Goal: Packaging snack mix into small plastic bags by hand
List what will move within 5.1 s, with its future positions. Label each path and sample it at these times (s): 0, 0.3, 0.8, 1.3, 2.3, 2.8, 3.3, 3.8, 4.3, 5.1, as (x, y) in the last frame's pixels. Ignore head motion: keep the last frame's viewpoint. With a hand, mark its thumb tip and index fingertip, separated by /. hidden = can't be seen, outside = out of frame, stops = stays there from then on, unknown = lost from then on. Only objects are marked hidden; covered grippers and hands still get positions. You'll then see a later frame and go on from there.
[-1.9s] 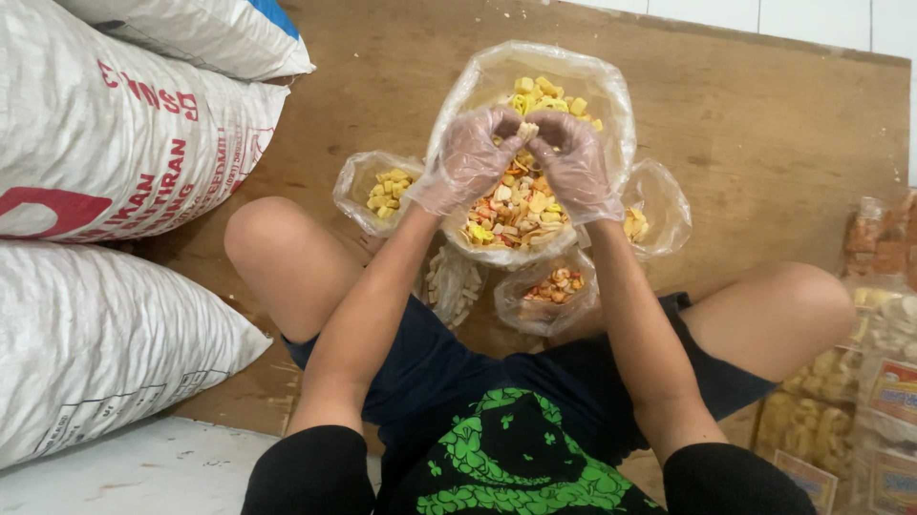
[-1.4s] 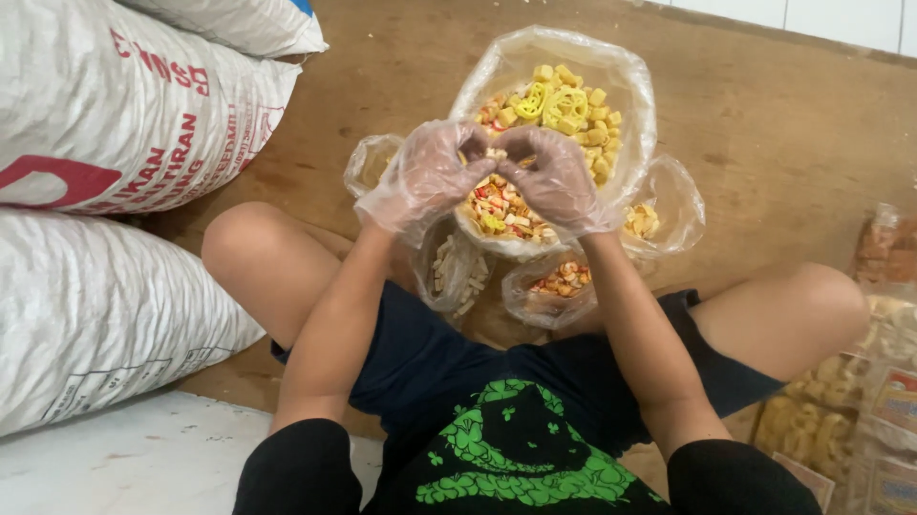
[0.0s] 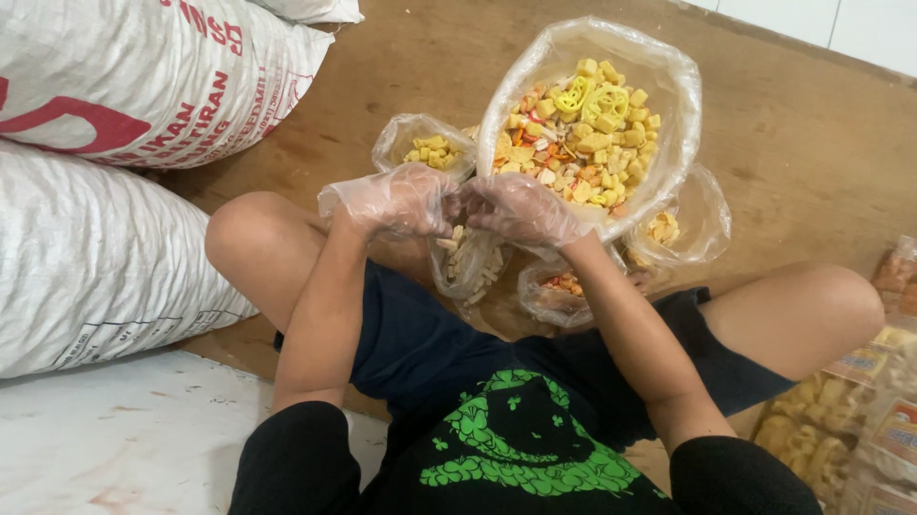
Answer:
small pale stick cracker: hidden hidden hidden hidden hidden hidden hidden hidden (587, 151) (504, 183)
left hand: (448, 231)/(449, 211) (460, 217)/(449, 203) (545, 188)/(526, 171) (567, 187)/(562, 192) (554, 200)/(548, 195) (544, 195)/(539, 192) (555, 186)/(550, 185) (550, 179)/(547, 179) (564, 152)/(558, 154) (505, 191)/(480, 189)
right hand: (469, 219)/(466, 210) (486, 194)/(483, 185) (544, 160)/(540, 150) (575, 192)/(575, 187) (568, 203)/(574, 203) (567, 217)/(573, 214) (588, 174)/(583, 170) (591, 179)/(583, 168) (588, 164)/(597, 153) (508, 194)/(508, 175)

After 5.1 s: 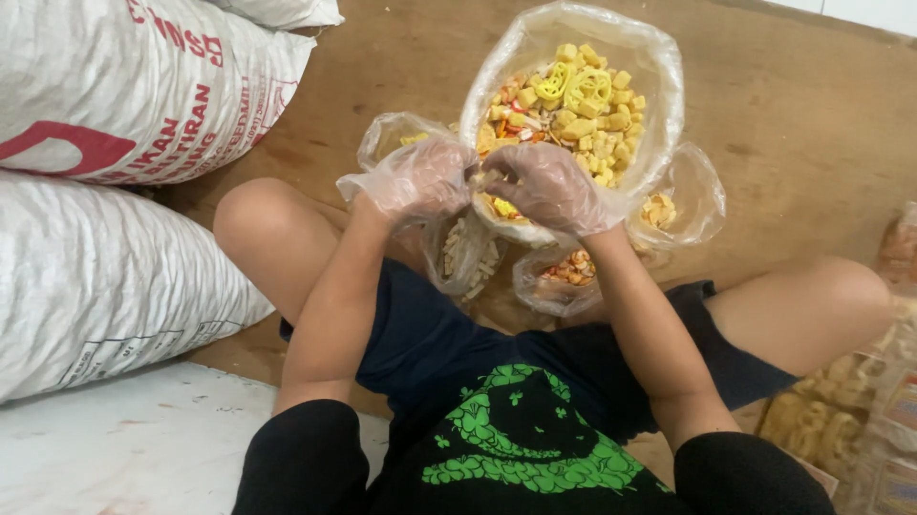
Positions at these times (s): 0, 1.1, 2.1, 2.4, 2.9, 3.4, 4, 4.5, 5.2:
small pale stick cracker: (480, 177) (443, 210) hidden hidden hidden hidden hidden hidden hidden
left hand: (482, 186)/(457, 185) (436, 216)/(426, 210) (514, 179)/(494, 175) (545, 162)/(533, 158) (548, 172)/(536, 170) (546, 166)/(537, 161) (541, 174)/(531, 173) stops
right hand: (484, 189)/(483, 169) (439, 222)/(443, 201) (509, 164)/(507, 149) (556, 146)/(552, 137) (572, 166)/(568, 158) (551, 174)/(553, 162) (540, 170)/(552, 164) (542, 167)/(552, 163) (546, 174)/(555, 173)

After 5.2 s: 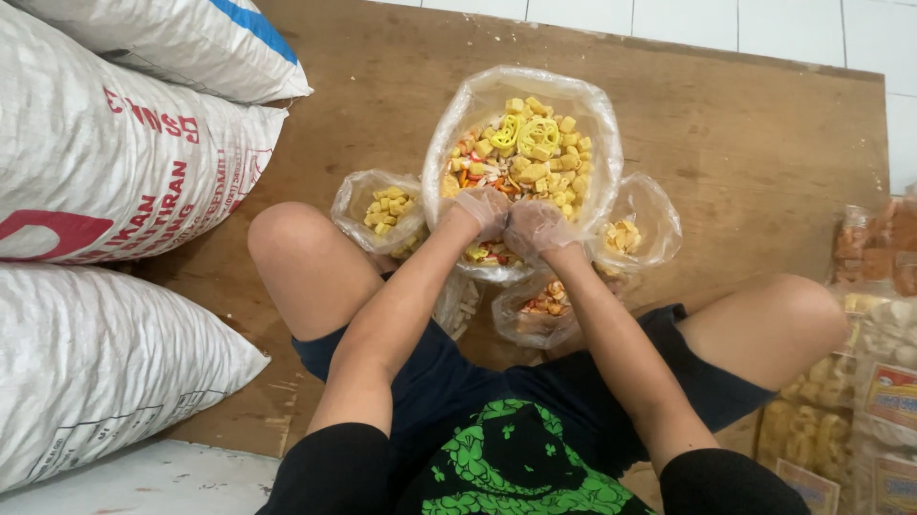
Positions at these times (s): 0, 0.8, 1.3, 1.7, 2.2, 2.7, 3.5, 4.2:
small pale stick cracker: hidden hidden (530, 162) (531, 153) (522, 151) (494, 165) (424, 213) (408, 251)
left hand: (504, 220)/(497, 220) (509, 202)/(504, 206) (532, 177)/(520, 185) (522, 157)/(522, 159) (522, 158)/(520, 156) (493, 169)/(491, 166) (424, 218)/(414, 217) (405, 252)/(392, 251)
right hand: (507, 216)/(515, 215) (508, 198)/(512, 194) (528, 165)/(525, 162) (543, 154)/(536, 149) (526, 155)/(526, 150) (495, 171)/(495, 165) (432, 217)/(424, 199) (415, 255)/(408, 239)

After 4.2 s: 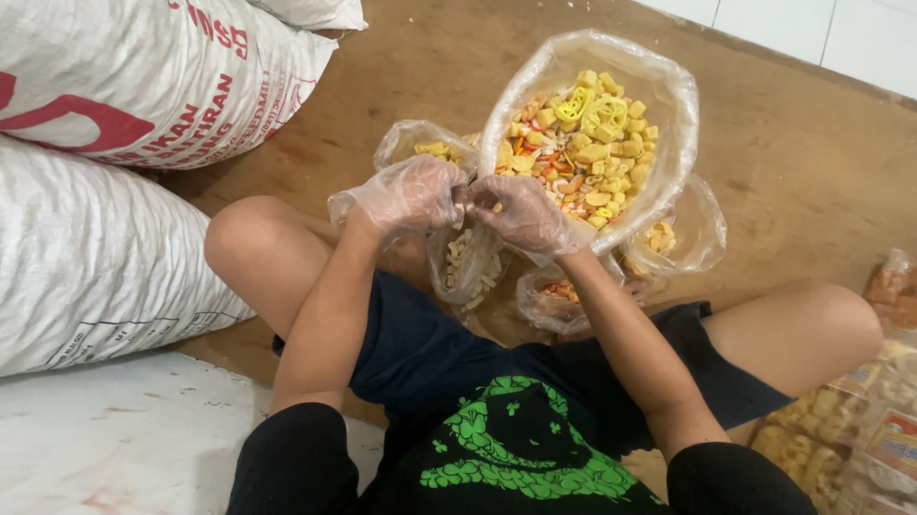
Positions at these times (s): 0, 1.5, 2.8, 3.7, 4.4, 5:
small pale stick cracker: hidden hidden hidden (601, 138) (561, 143) (477, 192)
left hand: (463, 210)/(448, 206) (559, 171)/(549, 171) (568, 176)/(563, 179) (589, 130)/(589, 126) (553, 148)/(553, 140) (466, 195)/(453, 201)
right hand: (470, 214)/(466, 197) (581, 153)/(574, 146) (583, 176)/(578, 173) (586, 142)/(608, 120) (556, 145)/(562, 132) (471, 204)/(469, 184)

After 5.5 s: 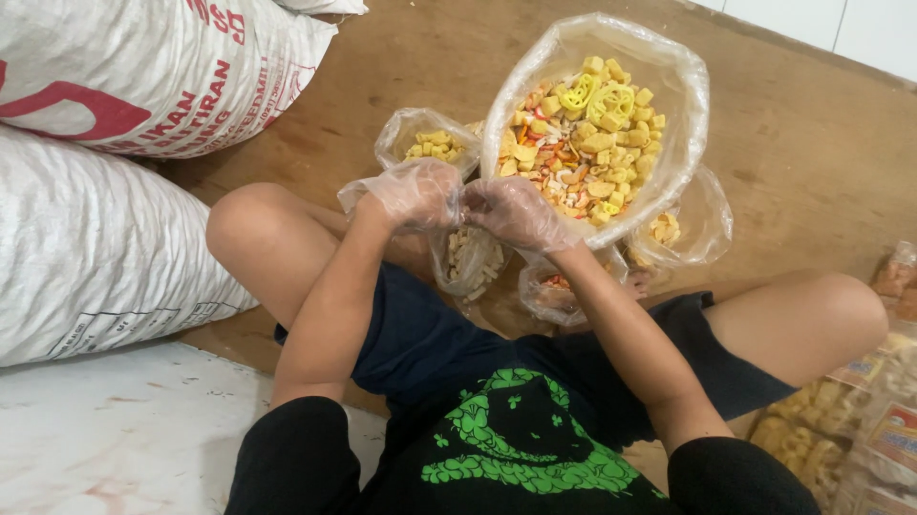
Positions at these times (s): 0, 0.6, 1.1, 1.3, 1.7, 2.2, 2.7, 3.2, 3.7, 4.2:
small pale stick cracker: hidden hidden hidden hidden hidden hidden hidden hidden (529, 158) (460, 203)
left hand: (458, 209)/(451, 208) (465, 202)/(452, 200) (540, 175)/(523, 171) (552, 171)/(539, 172) (553, 163)/(544, 162) (544, 181)/(539, 170) (547, 178)/(540, 170) (539, 165)/(531, 165) (511, 160)/(505, 171) (455, 199)/(447, 191)
right hand: (459, 221)/(459, 199) (470, 207)/(469, 191) (543, 156)/(539, 153) (575, 145)/(567, 140) (577, 165)/(570, 163) (559, 192)/(554, 183) (565, 198)/(564, 198) (565, 184)/(562, 185) (525, 172)/(526, 166) (472, 202)/(471, 192)

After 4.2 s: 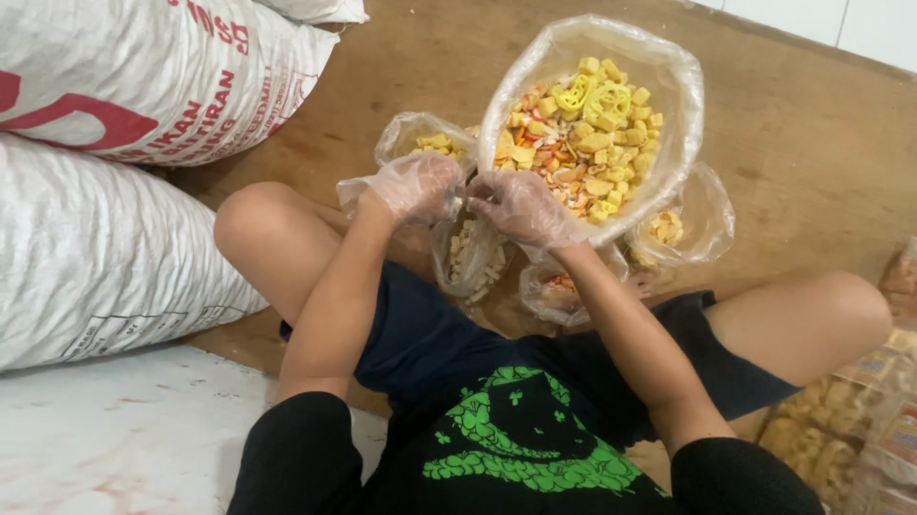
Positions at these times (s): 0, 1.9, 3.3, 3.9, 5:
left hand: (452, 203)/(445, 195) (553, 130)/(543, 136) (561, 166)/(558, 169) (560, 180)/(554, 178) (576, 145)/(578, 151)
right hand: (467, 205)/(466, 196) (575, 154)/(569, 150) (583, 194)/(578, 191) (583, 192)/(584, 193) (593, 171)/(586, 156)

